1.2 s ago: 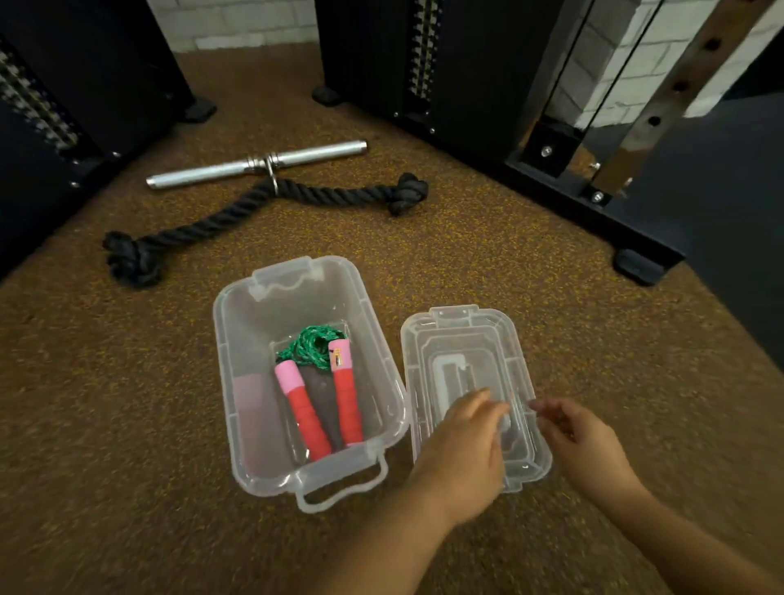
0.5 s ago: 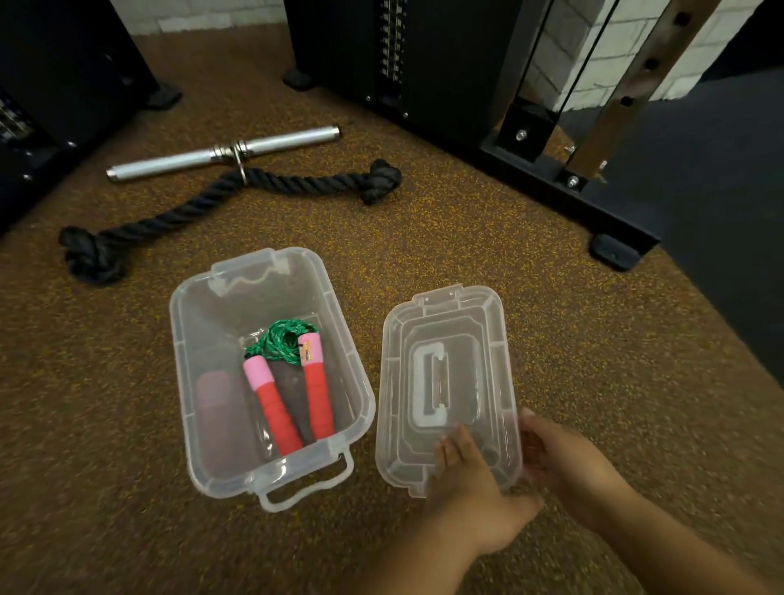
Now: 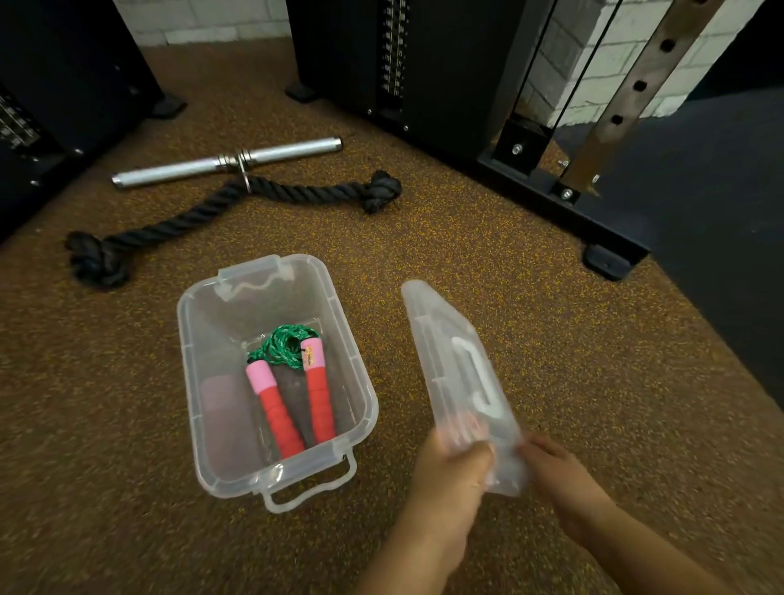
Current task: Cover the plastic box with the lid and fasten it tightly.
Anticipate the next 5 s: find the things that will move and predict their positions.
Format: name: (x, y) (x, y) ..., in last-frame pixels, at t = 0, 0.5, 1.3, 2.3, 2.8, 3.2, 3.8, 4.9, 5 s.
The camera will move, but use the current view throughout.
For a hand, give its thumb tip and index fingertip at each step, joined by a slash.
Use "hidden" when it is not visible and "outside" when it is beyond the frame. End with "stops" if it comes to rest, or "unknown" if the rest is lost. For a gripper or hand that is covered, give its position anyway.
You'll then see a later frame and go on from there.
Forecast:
clear plastic lid with white handle: (463, 383) (453, 317) (269, 365) (263, 372) (263, 373) (254, 374) (258, 372) (289, 370) (288, 369)
clear plastic box with latches: (276, 374) (276, 374) (276, 374) (276, 374) (276, 374) (276, 374) (272, 386) (304, 386) (303, 385)
left hand: (489, 454)/(493, 422) (415, 381)/(392, 346) (209, 452)/(216, 426) (195, 446)/(195, 438) (197, 446)/(196, 435) (298, 529)/(269, 434) (277, 515)/(273, 459) (257, 292)/(219, 256) (259, 293)/(220, 256)
right hand: (510, 444)/(500, 440) (521, 381)/(507, 369) (355, 398)/(361, 361) (334, 404)/(336, 393) (338, 413)/(327, 432) (324, 492)/(357, 399) (302, 482)/(287, 445) (248, 247)/(272, 268) (253, 263)/(262, 266)

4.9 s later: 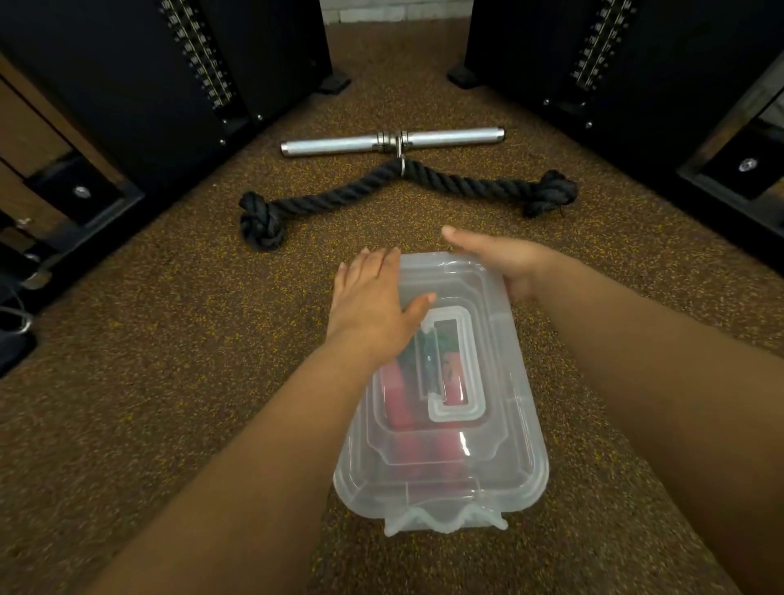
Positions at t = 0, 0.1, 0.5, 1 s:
right hand: (433, 237)/(437, 262) (434, 256)/(431, 259) (433, 271)/(428, 242) (436, 267)/(432, 248)

